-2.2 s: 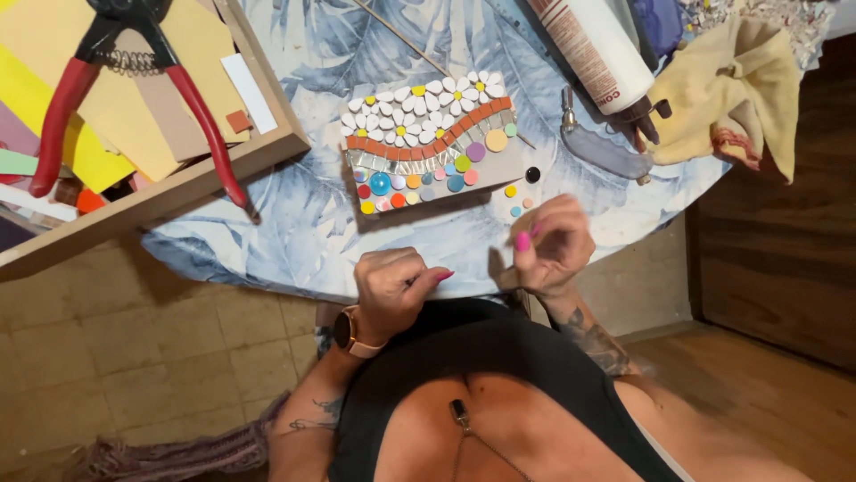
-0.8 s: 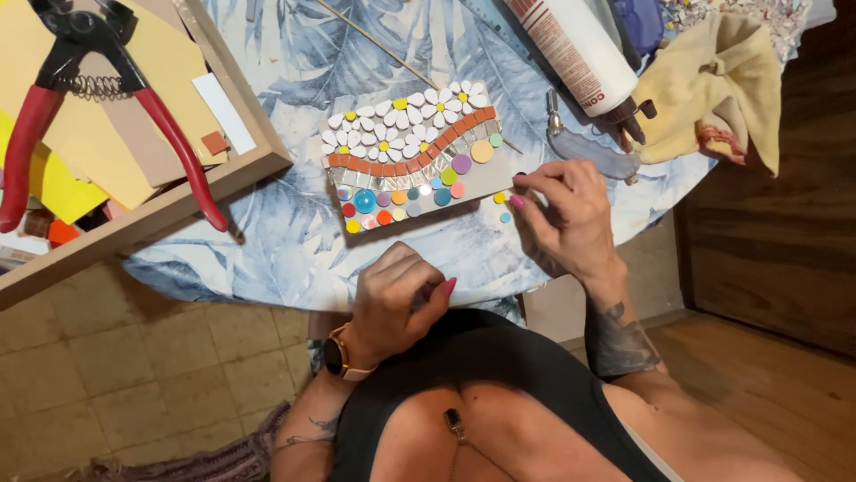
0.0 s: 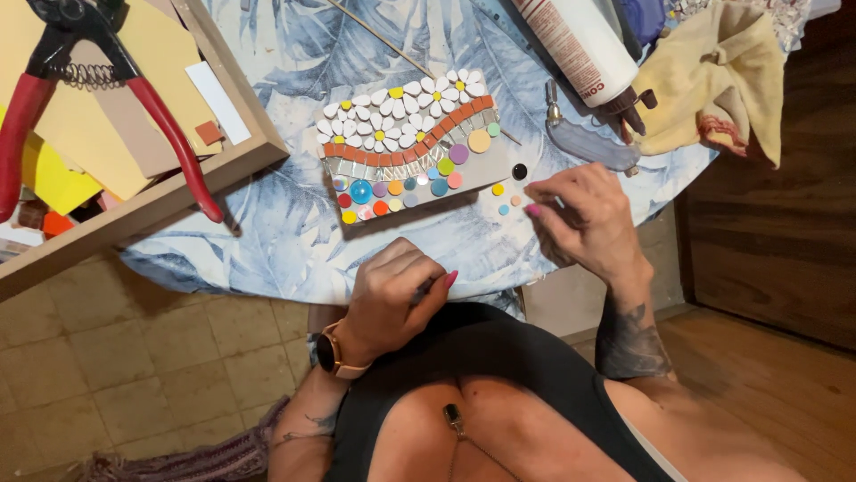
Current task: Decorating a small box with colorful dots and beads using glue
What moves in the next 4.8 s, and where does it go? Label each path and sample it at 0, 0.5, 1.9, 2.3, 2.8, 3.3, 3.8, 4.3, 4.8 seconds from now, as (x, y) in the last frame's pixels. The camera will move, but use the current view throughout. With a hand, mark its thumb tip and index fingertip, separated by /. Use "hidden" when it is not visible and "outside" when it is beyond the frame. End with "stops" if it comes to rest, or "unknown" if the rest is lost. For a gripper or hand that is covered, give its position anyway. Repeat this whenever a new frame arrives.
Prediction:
white glue bottle: (575, 43) (575, 43) (575, 43) (575, 43) (562, 25) (759, 76) (728, 191) (721, 186) (721, 186)
maroon round tile with pale back: (515, 201) (525, 194) (496, 245) (495, 256) (493, 273) (493, 262) (493, 256) stops
left hand: (454, 271)/(439, 285) (461, 275)/(449, 285) (492, 275)/(490, 242) (498, 271)/(505, 264) (495, 276)/(484, 266) (501, 264)/(485, 251) (493, 260)/(482, 245) stops
right hand: (533, 205)/(531, 189) (527, 193)/(530, 189) (497, 246)/(497, 242) (504, 268)/(500, 270) (562, 82)/(618, 15) (783, 122)/outside (697, 245)/(713, 129) (685, 242)/(703, 128) (683, 236)/(706, 128)

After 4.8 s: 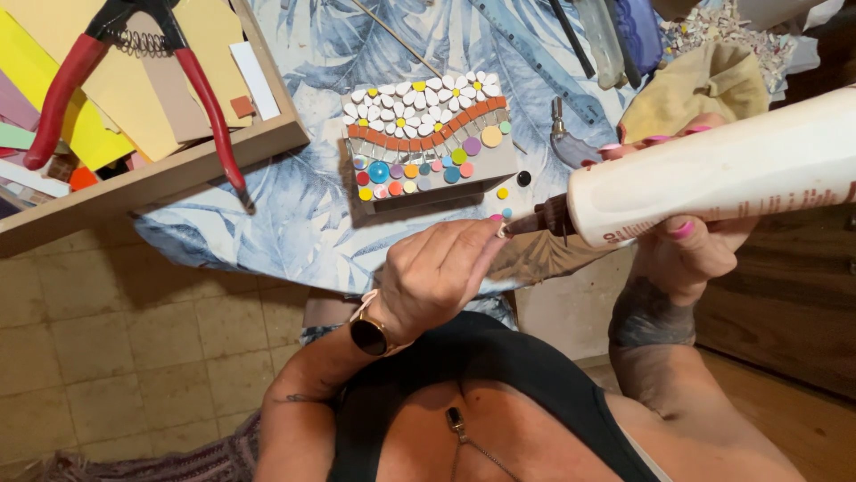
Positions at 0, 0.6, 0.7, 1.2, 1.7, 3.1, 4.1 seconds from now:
white glue bottle: (709, 174) (731, 69) (661, 54) (574, 59) stops
maroon round tile with pale back: (502, 230) (513, 257) (513, 277) (471, 219) (463, 207) (429, 177) (428, 179)
left hand: (504, 235)/(494, 219) (524, 270)/(512, 247) (517, 295)/(522, 277) (458, 231)/(484, 214) (460, 222)/(458, 232) (430, 213)/(449, 199) (429, 211)/(448, 197)
right hand: (674, 220)/(696, 127) (688, 88)/(762, 9) (612, 69)/(673, 14) (494, 227)/(519, 198) (459, 210)/(471, 201) (437, 183)/(441, 170) (432, 187)/(432, 173)

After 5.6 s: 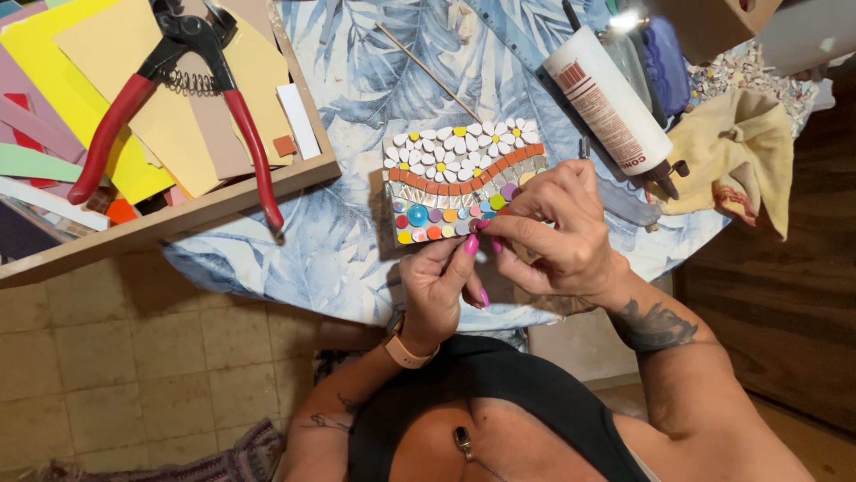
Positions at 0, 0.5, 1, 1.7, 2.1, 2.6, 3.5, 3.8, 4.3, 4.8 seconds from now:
white glue bottle: (610, 104) (610, 104) (610, 104) (610, 104) (610, 104) (610, 104) (610, 104) (610, 104) (609, 101) (812, 222)
teal round tile: (489, 221) (489, 221) (489, 221) (489, 221) (489, 221) (489, 221) (536, 285) (557, 293) (567, 287) (571, 280)
left hand: (474, 245)/(485, 232) (475, 251)/(487, 236) (486, 266)/(497, 249) (488, 267)/(496, 266) (488, 266)/(499, 260) (490, 268)/(498, 263) (537, 297)/(538, 272) (550, 303)/(555, 279) (561, 295)/(559, 275) (563, 284)/(561, 268)
right hand: (495, 235)/(488, 231) (528, 215)/(521, 208) (493, 234)/(491, 216) (474, 230)/(477, 221) (492, 232)/(503, 207) (488, 231)/(498, 215) (543, 273)/(546, 286) (567, 282)/(563, 291) (606, 147)/(645, 107) (821, 271)/(806, 165)

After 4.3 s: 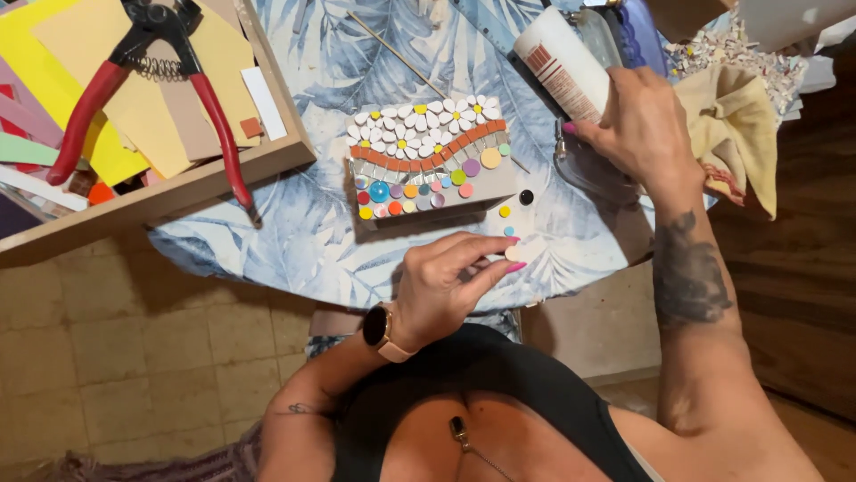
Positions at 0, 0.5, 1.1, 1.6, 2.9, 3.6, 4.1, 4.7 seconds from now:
white glue bottle: (575, 78) (754, 179) (724, 199) (725, 200) (580, 76) stops
teal round tile: (514, 253) (516, 247) (514, 259) (515, 260) hidden hidden (453, 197) (447, 194)
left hand: (512, 264)/(509, 244) (514, 253)/(509, 236) (514, 262)/(506, 247) (514, 263)/(508, 250) (478, 237)/(507, 240) (478, 255)/(503, 221) (461, 242)/(460, 208) (453, 237)/(465, 207)
right hand: (574, 124)/(611, 82) (757, 225)/(751, 123) (681, 242)/(727, 177) (680, 240)/(748, 184) (490, 251)/(491, 228) (523, 215)/(531, 193) (462, 200)/(472, 193) (456, 199)/(463, 192)

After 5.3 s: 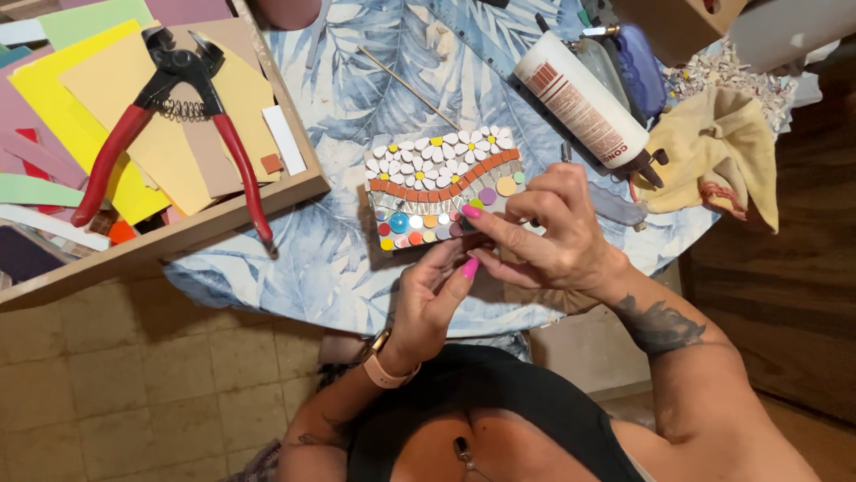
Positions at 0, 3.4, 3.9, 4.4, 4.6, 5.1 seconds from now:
left hand: (471, 264)/(483, 234) outside unknown

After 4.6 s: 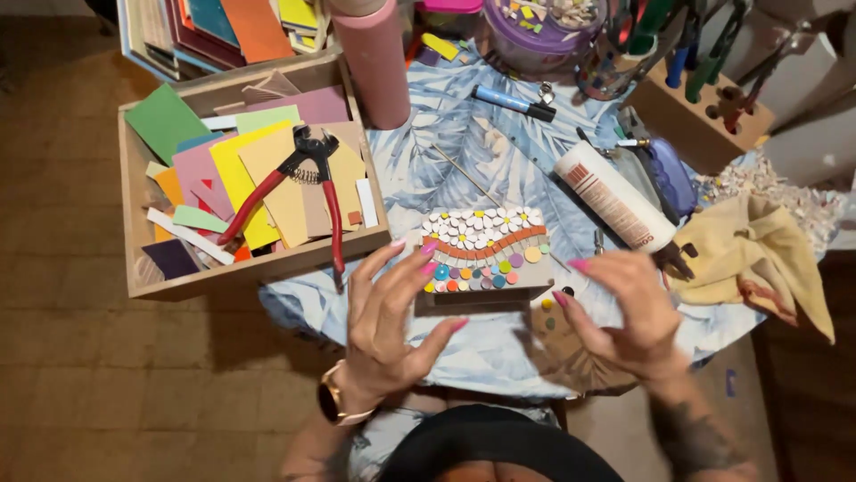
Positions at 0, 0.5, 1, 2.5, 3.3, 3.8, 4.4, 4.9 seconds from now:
white glue bottle: (618, 201) (618, 201) (618, 201) (618, 201) (610, 188) (754, 270) (747, 282) (745, 286)
salmon pink round tile: (512, 278) (512, 278) (512, 278) (532, 350) (536, 348) (538, 323) stops
left hand: (469, 313)/(430, 272) (439, 321)/(410, 298) (457, 326)/(442, 313) (527, 349)/(535, 333) (546, 355)/(529, 337) (546, 330)/(530, 314) stops
right hand: (565, 292)/(582, 270) (548, 284)/(559, 271) (513, 284)/(525, 265) (538, 340)/(536, 339) (616, 231)/(650, 217) (701, 322)/(707, 251) (675, 324)/(744, 262) (677, 330)/(720, 258)

